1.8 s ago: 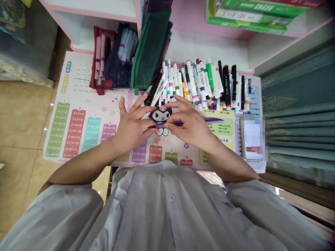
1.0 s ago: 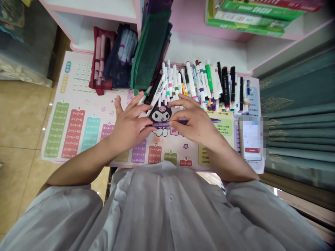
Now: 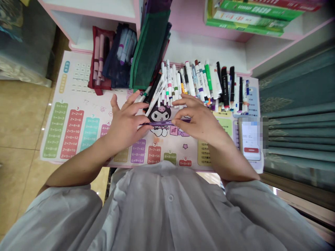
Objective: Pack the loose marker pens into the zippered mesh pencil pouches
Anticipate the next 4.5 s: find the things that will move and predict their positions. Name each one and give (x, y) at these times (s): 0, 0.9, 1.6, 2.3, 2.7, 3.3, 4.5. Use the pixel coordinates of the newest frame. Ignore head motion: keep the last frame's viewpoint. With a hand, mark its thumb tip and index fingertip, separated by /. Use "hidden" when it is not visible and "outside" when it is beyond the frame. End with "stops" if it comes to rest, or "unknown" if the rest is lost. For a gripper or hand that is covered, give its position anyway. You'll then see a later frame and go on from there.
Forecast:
left hand: (152, 125)/(148, 126) (150, 123)/(146, 125) (149, 122)/(144, 124) (147, 122)/(144, 124) stops
right hand: (173, 120)/(175, 126) (179, 118)/(180, 124) (184, 117)/(185, 122) (189, 114)/(189, 120) (192, 113)/(192, 119) (194, 112)/(195, 117) (205, 108)/(208, 113)

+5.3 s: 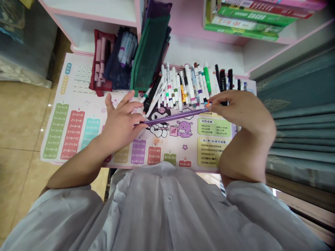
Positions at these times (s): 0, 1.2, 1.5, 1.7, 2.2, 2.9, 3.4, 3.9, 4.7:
purple mesh pencil pouch: (175, 117) (177, 118) (179, 121) (173, 130) (154, 143) (157, 140) (161, 140) (160, 138) (159, 142)
white marker pen: hidden hidden hidden hidden hidden hidden hidden (188, 89) (157, 125)
left hand: (145, 123)/(145, 125) (146, 124)/(144, 126) (151, 135)/(146, 133) (156, 154)/(148, 140) (157, 138)/(150, 138) (150, 126)/(149, 134) (152, 127)/(151, 134) (152, 126)/(150, 132) (151, 125)/(148, 132)
right hand: (210, 107)/(212, 112) (216, 107)/(214, 110) (220, 104)/(217, 110) (211, 107)/(209, 113) (186, 115)/(186, 121) (181, 94)/(181, 98) (177, 100)/(180, 101) (181, 103)/(182, 103) (160, 139)/(160, 134)

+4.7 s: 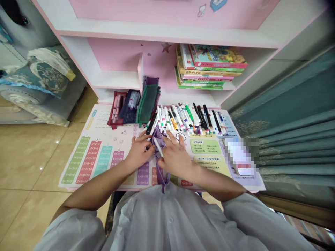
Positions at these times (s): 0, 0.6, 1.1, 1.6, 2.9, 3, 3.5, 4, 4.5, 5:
thick white marker pen: hidden hidden hidden hidden (179, 119) (179, 119) (175, 135) (165, 151) (160, 148) (160, 150)
right hand: (162, 157)/(161, 154) (159, 152)/(161, 150) (180, 124)/(182, 123) (181, 124)/(181, 124) (179, 125)/(183, 125) (179, 126)/(183, 126) (184, 145)/(190, 149) (170, 159)/(173, 161) (162, 158)/(162, 152) (169, 134)/(171, 136)

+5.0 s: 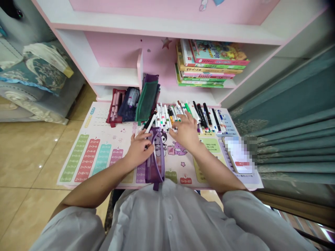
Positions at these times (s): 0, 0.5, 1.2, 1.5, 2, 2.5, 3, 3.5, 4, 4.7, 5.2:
grey pen with black cap: hidden hidden (174, 119) (169, 133) (159, 146) (156, 144) (156, 145) (156, 145) (156, 145) hidden hidden
white marker with green band: hidden hidden hidden hidden hidden hidden hidden (177, 118) (177, 119) (156, 147) (154, 146)
right hand: (168, 132)/(170, 134) (177, 125)/(180, 124) (179, 127)/(181, 129) (179, 144)/(182, 148) (163, 155)/(162, 154) (158, 151)/(159, 149) (177, 123)/(180, 122) (176, 126)/(179, 124) (178, 128)/(181, 129) (158, 157)/(158, 152) (155, 155)/(157, 150)

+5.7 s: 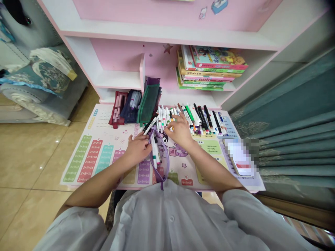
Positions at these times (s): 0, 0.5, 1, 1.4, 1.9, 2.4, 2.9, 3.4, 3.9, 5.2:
white marker with green band: (155, 151) (154, 153) (154, 154) stops
long white marker pen: (150, 126) (149, 126) (153, 120) (167, 122) (156, 155) (157, 156) (156, 155) (155, 156) (153, 155) (156, 157)
slim white marker pen: hidden hidden hidden (151, 124) (151, 124) (151, 124) (152, 124) (153, 122) (153, 123) (158, 151)
right hand: (165, 128)/(166, 131) (149, 122)/(154, 124) (153, 120)/(155, 122) (170, 116)/(170, 121) (156, 152)/(159, 154) (156, 141)/(159, 145) (153, 122)/(155, 124) (151, 123)/(154, 122) (150, 124)/(153, 121) (157, 152)/(160, 156)

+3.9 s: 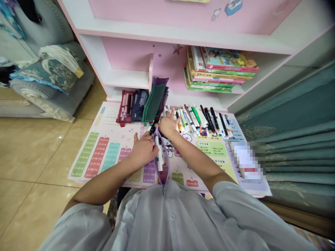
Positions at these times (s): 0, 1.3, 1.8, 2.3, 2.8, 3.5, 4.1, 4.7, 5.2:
slim white marker pen: (160, 123) (164, 151) (165, 154) (165, 153) (165, 153) hidden hidden hidden hidden
white marker with lime band: hidden hidden hidden (179, 121) (182, 120) (169, 150) (163, 145) (165, 150) (165, 150)
right hand: (157, 124)/(160, 121) (164, 152)/(166, 156) (176, 125)/(179, 126) (177, 127)/(180, 124) (182, 127)/(184, 131) (174, 156)/(173, 156) (163, 158)/(163, 156) (182, 125)/(184, 125) (183, 126)/(184, 125)

